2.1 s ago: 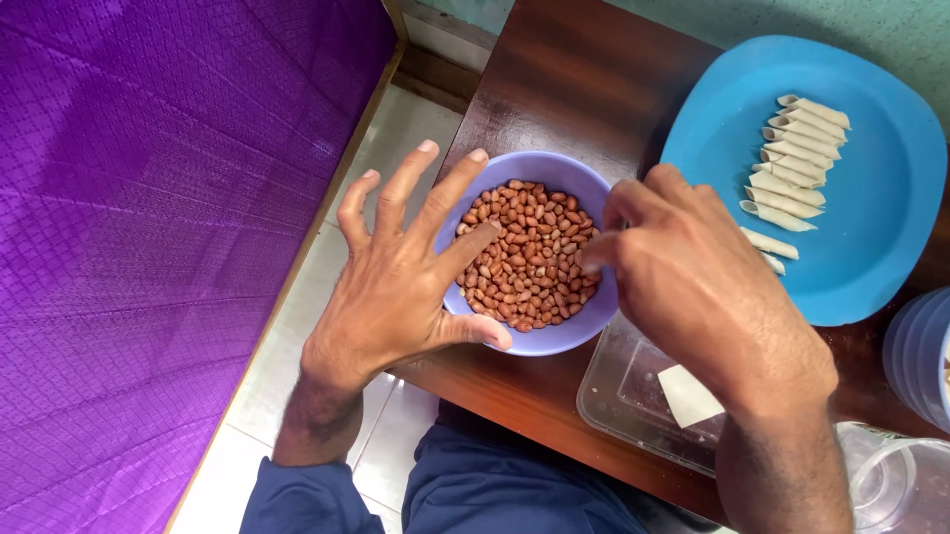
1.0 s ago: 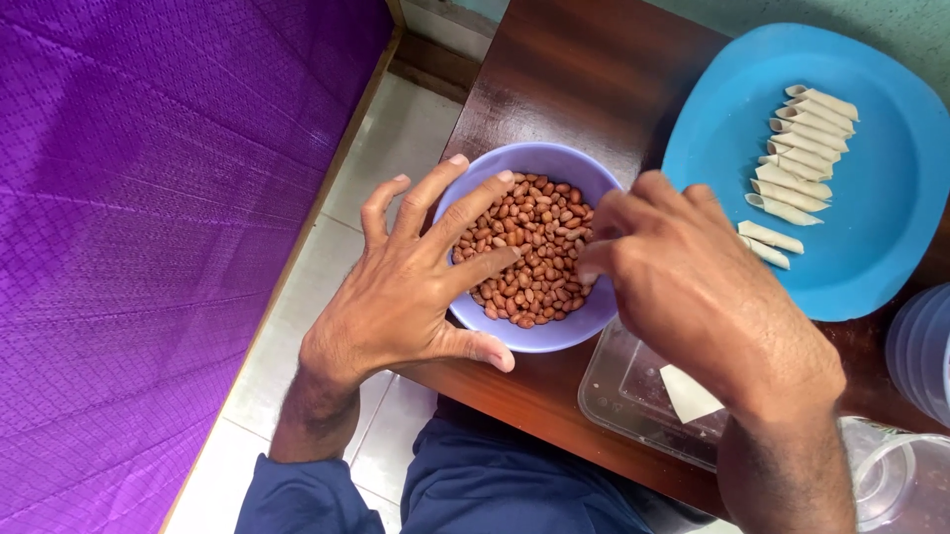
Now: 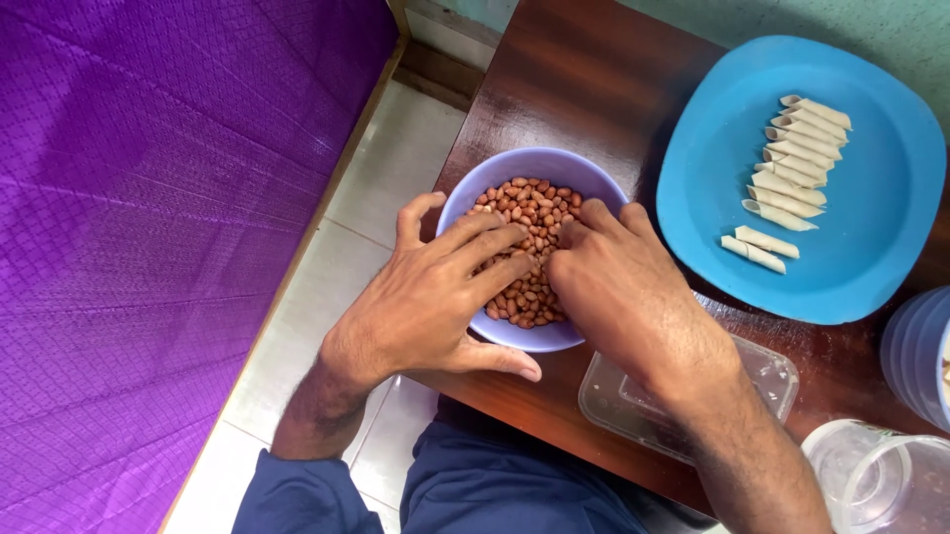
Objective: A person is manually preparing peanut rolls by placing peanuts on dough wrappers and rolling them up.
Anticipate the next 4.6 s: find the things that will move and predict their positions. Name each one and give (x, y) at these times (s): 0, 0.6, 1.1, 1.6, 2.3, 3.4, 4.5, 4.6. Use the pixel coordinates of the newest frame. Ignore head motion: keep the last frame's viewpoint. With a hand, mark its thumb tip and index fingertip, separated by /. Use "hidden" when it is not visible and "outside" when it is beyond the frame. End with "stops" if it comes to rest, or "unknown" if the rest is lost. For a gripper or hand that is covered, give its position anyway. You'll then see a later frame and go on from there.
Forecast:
square dough wrapper: (690, 403) (690, 403) (690, 403) (690, 403) (702, 391) stops
pinch of peanuts: hidden (587, 226) (732, 384) (750, 429) (701, 420) hidden hidden hidden
left hand: (542, 377)/(526, 257) (551, 388)/(534, 276) (605, 426)/(604, 289) (731, 503)/(724, 464) (708, 436)/(705, 417) (702, 425)/(705, 421) stops
right hand: (565, 284)/(573, 277) (590, 240)/(584, 215) (737, 397)/(736, 383) (755, 445)/(753, 431) (717, 432)/(716, 415) (713, 433)/(709, 427) stops

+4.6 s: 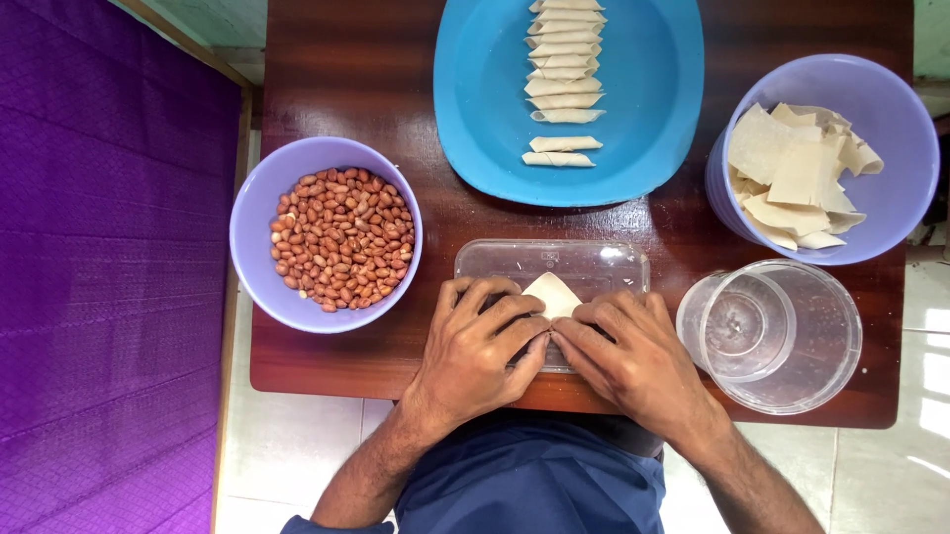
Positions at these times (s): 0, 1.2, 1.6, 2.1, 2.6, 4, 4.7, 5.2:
right hand: (562, 334)/(558, 330) (564, 327)/(557, 325) (563, 331)/(559, 328) (558, 329)/(559, 322) (561, 323)/(560, 320) (560, 317)/(559, 312) stops

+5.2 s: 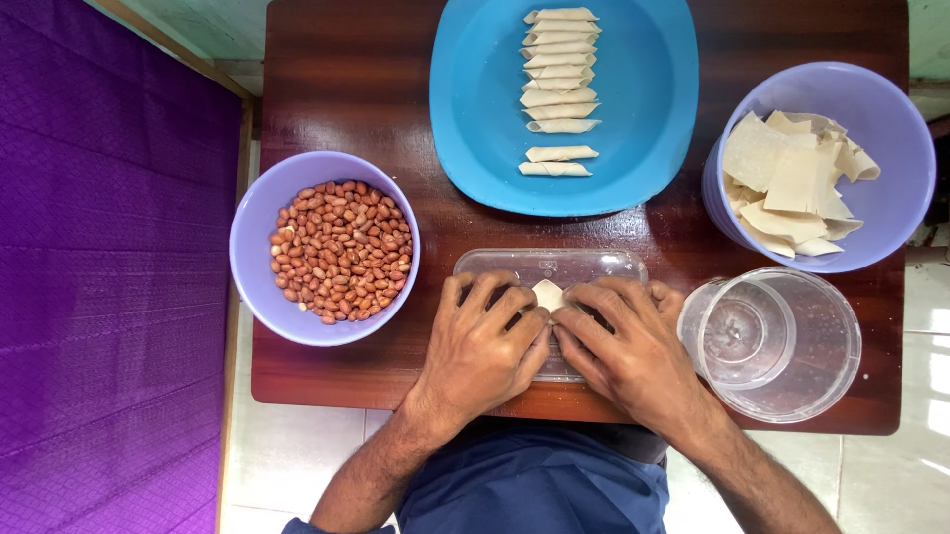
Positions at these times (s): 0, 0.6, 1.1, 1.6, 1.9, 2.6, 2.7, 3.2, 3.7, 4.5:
left hand: (545, 322)/(539, 325) (543, 319)/(540, 323) (541, 318)/(539, 314) (540, 312)/(537, 313) (536, 312)/(536, 312) (533, 306)/(535, 302) (534, 303)/(534, 303) (535, 301)/(534, 298) stops
right hand: (562, 324)/(556, 316) (564, 319)/(557, 310) (564, 318)/(556, 310) (562, 316)/(555, 306) (563, 314)/(555, 306) (561, 311)/(555, 300) (561, 311)/(556, 298) (564, 307)/(559, 299) (562, 301)/(556, 293) (558, 298)/(555, 288)

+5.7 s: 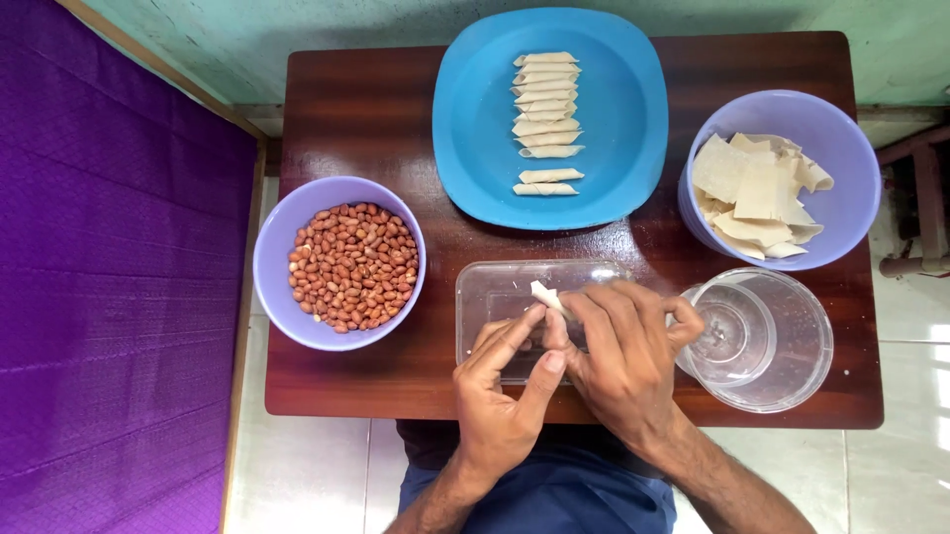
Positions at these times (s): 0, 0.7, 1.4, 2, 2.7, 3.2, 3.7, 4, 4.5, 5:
square dough wrapper: (551, 300) (564, 355) (574, 376) (575, 388) (580, 377) (597, 364) (606, 367) (612, 361) (603, 341) (592, 327)
left hand: (556, 354)/(540, 308) (566, 366)/(573, 357) (578, 381)/(580, 384) (577, 395)/(583, 392) (580, 383)/(586, 388) (599, 373)/(607, 370) (607, 377)/(609, 373) (613, 370)/(615, 364) (606, 350)/(606, 344) (599, 340)/(589, 327)
right hand: (551, 301)/(566, 299) (585, 371)/(597, 366) (640, 399)/(623, 389) (742, 358)/(748, 333) (764, 372)/(756, 349) (692, 423)/(717, 408) (659, 388)/(646, 389) (654, 395)/(655, 393) (664, 365)/(658, 346) (620, 349)/(607, 316)

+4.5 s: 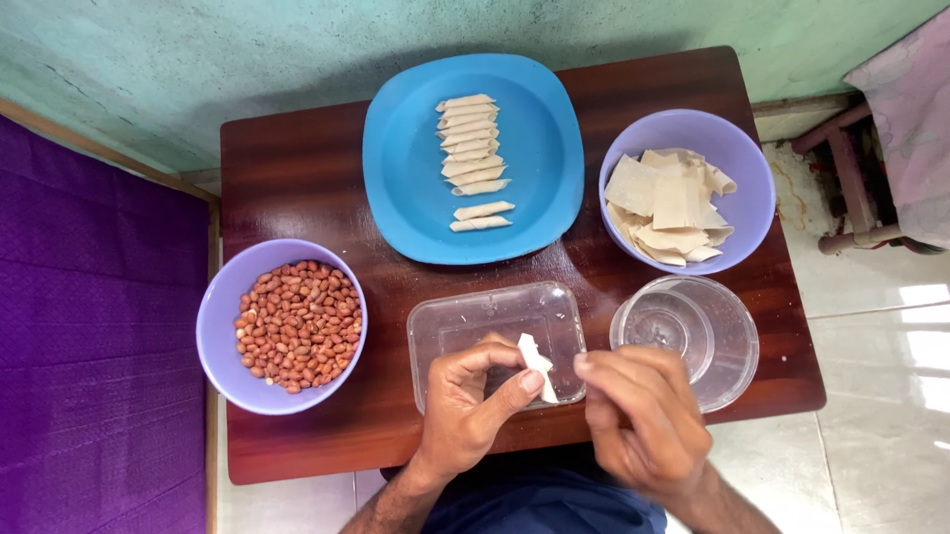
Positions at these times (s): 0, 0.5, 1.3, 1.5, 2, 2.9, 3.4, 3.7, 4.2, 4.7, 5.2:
square dough wrapper: (537, 368) (524, 357) (503, 369) (487, 386) (494, 383) (504, 384) (504, 369) (503, 368) (480, 375) (494, 370) (496, 383)
left hand: (541, 377)/(542, 370) (532, 368)/(523, 356) (516, 382)/(513, 371) (489, 397)/(499, 386) (489, 392)/(511, 385) (505, 398)/(516, 383) (512, 386)/(503, 371) (512, 380)/(496, 357) (463, 373)/(480, 360) (490, 369)/(485, 363) (499, 387)/(488, 376)
right hand: (590, 386)/(584, 368) (551, 375)/(533, 345) (545, 389)/(529, 375) (559, 386)/(555, 377) (685, 358)/(688, 360) (690, 345)/(709, 351) (677, 335)/(697, 338) (680, 331)/(680, 333) (669, 327)/(677, 325) (584, 378)/(590, 360) (506, 399)/(506, 367)

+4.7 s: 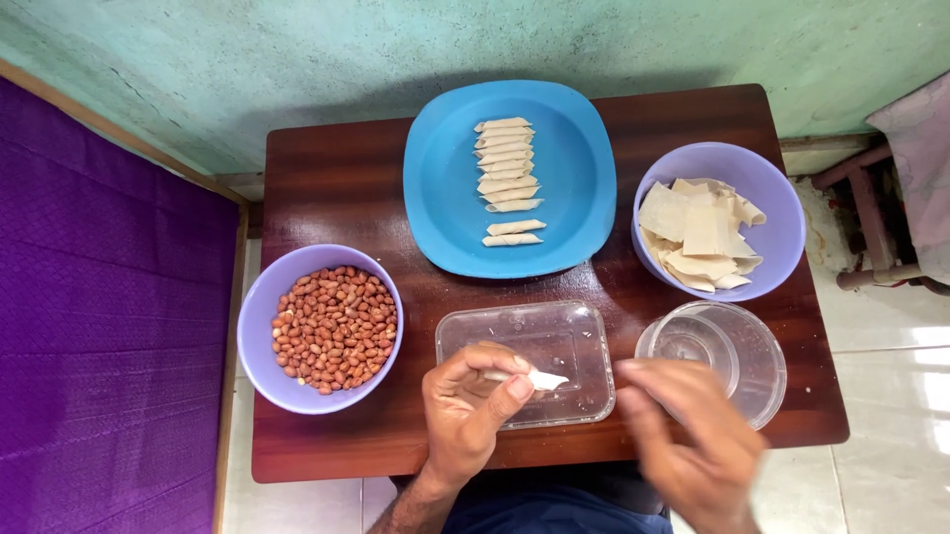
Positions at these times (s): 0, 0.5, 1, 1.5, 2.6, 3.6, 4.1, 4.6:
square dough wrapper: (531, 380) (534, 393) (527, 395) (530, 390) (533, 381) (542, 397) (537, 385) (544, 389)
left hand: (527, 379)/(522, 372) (536, 397)/(526, 385) (508, 393)/(518, 381) (513, 387)/(521, 382) (512, 384)/(496, 374) (529, 419)/(506, 411) (516, 390)/(497, 385) (525, 403)/(501, 396)
right hand: (619, 393)/(626, 376) (545, 409)/(546, 377) (531, 410)/(538, 379) (526, 402)/(536, 370) (520, 394)/(533, 367) (541, 412)/(537, 387) (530, 400)/(539, 374) (537, 406)/(542, 380)

